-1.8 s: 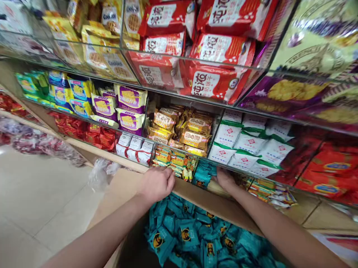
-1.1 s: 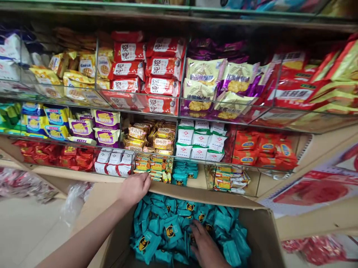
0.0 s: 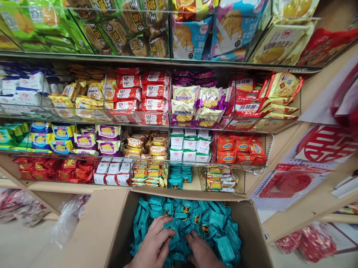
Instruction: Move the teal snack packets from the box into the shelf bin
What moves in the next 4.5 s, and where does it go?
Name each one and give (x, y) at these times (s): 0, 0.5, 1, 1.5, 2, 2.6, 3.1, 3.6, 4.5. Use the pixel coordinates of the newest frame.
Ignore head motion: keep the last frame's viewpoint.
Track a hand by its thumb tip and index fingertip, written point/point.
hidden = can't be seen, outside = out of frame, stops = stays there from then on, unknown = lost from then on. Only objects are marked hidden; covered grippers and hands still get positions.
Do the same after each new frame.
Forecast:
teal snack packet: hidden (182, 239) (186, 233) (189, 232) (184, 230) (185, 227) (195, 183) (189, 180) (188, 181)
left hand: (167, 241)/(178, 238) (181, 221)/(181, 228) (179, 214)/(176, 230) (176, 211)/(181, 221) (179, 215)/(178, 206) (186, 241)/(189, 228) (152, 182)/(151, 184) (149, 180)/(146, 187) (148, 180)/(145, 187)
right hand: (193, 265)/(184, 240) (189, 229)/(186, 226) (198, 222)/(195, 229) (196, 231)/(194, 228) (191, 234)/(191, 227) (190, 232)/(191, 214) (198, 186)/(198, 182) (190, 179)/(192, 178) (189, 197)/(185, 192)

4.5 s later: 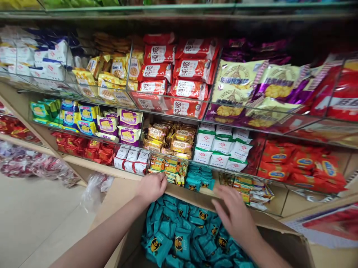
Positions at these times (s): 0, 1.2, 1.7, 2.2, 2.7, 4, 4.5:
teal snack packet: hidden (211, 263) (221, 265) outside (238, 257) (206, 183) (208, 185)
left hand: (166, 177)/(162, 183) (207, 241)/(202, 238) (208, 235)/(205, 245) (210, 248)/(208, 241) (198, 228)/(201, 221) (167, 175)/(167, 177) (167, 174)/(167, 176)
right hand: (214, 207)/(208, 198) (221, 257)/(215, 249) (234, 243)/(228, 253) (232, 248)/(232, 266) (226, 255)/(225, 239) (209, 189)/(209, 184) (208, 217)/(205, 218)

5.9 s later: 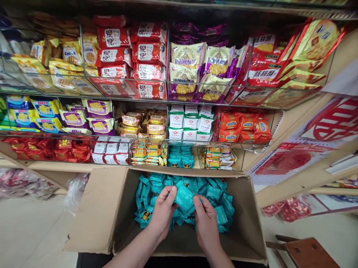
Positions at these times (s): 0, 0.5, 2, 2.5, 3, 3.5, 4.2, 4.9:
teal snack packet: (184, 198) (185, 201) (184, 162) (179, 160) hidden hidden hidden hidden
left hand: (176, 187)/(176, 192) (185, 198)/(184, 181) (149, 160)/(149, 162) (148, 160)/(149, 163) (148, 160)/(148, 162) (149, 160)/(149, 161) (187, 204)/(188, 205) (180, 192)/(186, 190)
right hand: (196, 198)/(190, 194) (193, 202)/(194, 191) (186, 168)/(188, 154) (176, 167)/(180, 156) (179, 162)/(177, 158) (171, 234)/(167, 222) (197, 202)/(194, 209) (194, 223)/(188, 206)

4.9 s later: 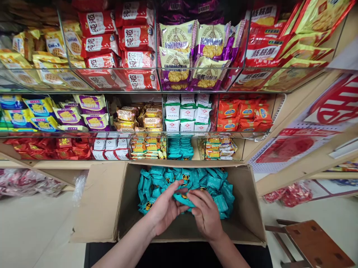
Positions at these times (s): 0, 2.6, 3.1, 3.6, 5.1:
left hand: (178, 183)/(184, 181) (147, 155)/(148, 157) (147, 155)/(147, 157) (147, 154)/(147, 156) (162, 175)/(170, 176)

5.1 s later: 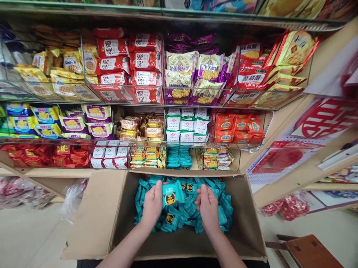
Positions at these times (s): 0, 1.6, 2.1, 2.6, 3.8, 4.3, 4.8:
left hand: (163, 183)/(171, 185) (144, 162)/(143, 169) (144, 162)/(142, 169) (144, 162)/(141, 169) (164, 215)/(172, 215) (175, 201)/(173, 192) (183, 212)/(184, 201)

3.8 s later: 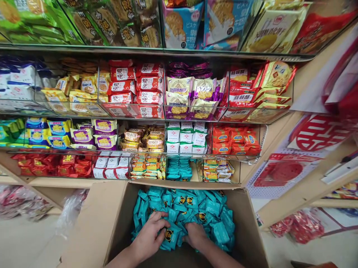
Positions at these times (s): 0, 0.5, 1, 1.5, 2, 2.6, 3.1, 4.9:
teal snack packet: hidden (186, 224) (181, 219) (185, 215) (182, 225) (183, 219) (193, 180) hidden
left hand: (163, 229)/(171, 229) (174, 215)/(173, 205) (182, 226)/(184, 215) (185, 216)/(179, 206) (177, 207)/(175, 221) (179, 207)/(178, 218) (150, 176)/(150, 178) (147, 174)/(145, 180)
right hand: (185, 240)/(184, 235) (194, 225)/(197, 234) (188, 218)/(189, 211) (194, 211)/(192, 213) (192, 215)/(191, 219) (187, 228)/(186, 215) (193, 181)/(193, 175) unknown

